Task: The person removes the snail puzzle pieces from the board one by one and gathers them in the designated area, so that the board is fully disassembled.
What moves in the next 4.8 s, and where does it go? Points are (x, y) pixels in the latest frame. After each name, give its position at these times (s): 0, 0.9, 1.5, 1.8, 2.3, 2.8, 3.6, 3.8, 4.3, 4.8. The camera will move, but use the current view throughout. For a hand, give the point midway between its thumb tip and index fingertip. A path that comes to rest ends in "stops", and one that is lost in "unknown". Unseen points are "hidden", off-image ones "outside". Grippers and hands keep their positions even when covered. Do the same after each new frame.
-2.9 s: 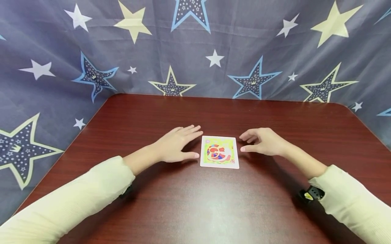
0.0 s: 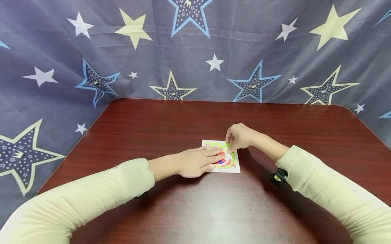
yellow-green corner puzzle piece: (229, 146) (229, 146) (230, 146) (230, 145) (232, 144) (248, 139) (270, 142) (271, 143) stops
right hand: (224, 148) (224, 147) (224, 145) (224, 143) (229, 139) (244, 135) (263, 139) (264, 140) (268, 139) (267, 139)

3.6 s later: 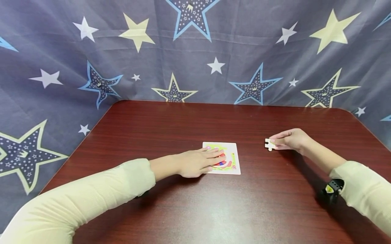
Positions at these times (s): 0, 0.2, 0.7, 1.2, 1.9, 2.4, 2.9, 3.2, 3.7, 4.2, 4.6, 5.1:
right hand: (264, 141) (264, 142) (268, 141) (268, 141) (268, 137) (263, 143) (262, 141) (249, 140) (223, 149) stops

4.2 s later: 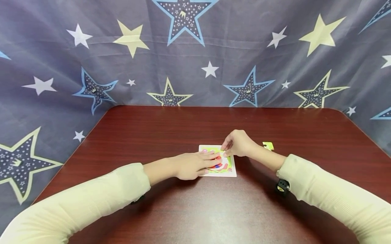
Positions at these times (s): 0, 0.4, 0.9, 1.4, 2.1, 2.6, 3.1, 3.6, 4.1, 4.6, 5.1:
yellow-green edge puzzle piece with red patch: (216, 150) (216, 150) (216, 150) (216, 150) (216, 151) (213, 148) (216, 146) (230, 145) (242, 146) (248, 145) (251, 146)
right hand: (219, 153) (219, 153) (218, 152) (218, 151) (217, 150) (212, 147) (213, 144) (227, 142) (238, 144) (245, 142) (247, 144)

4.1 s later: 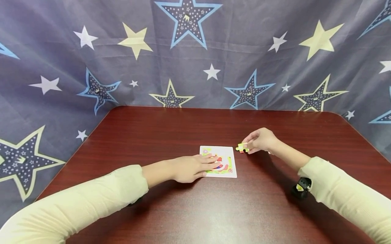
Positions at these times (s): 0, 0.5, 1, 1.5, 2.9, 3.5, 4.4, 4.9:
yellow-green edge puzzle piece with red patch: (243, 147) (249, 146) (252, 147) stops
right hand: (239, 145) (245, 144) (248, 145) (249, 144) (213, 149) (205, 153) (202, 151) (200, 150)

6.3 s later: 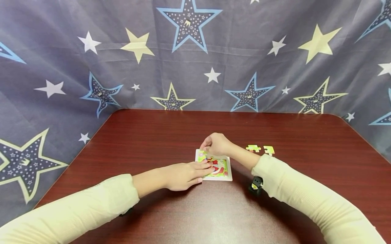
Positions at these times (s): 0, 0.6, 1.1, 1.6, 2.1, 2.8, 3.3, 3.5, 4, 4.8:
corner puzzle piece with pink flower: (203, 154) (203, 154) (203, 154) (203, 154) (203, 153) (203, 151) (217, 149) (225, 148) (236, 147) (238, 148)
right hand: (200, 150) (199, 151) (198, 152) (199, 151) (198, 151) (198, 148) (212, 145) (220, 144) (231, 144) (232, 145)

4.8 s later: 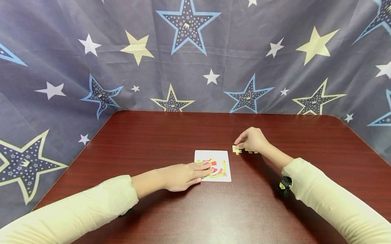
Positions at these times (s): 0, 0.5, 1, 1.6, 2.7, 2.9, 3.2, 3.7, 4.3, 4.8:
right hand: (231, 146) (230, 146) (226, 148) (217, 164) stops

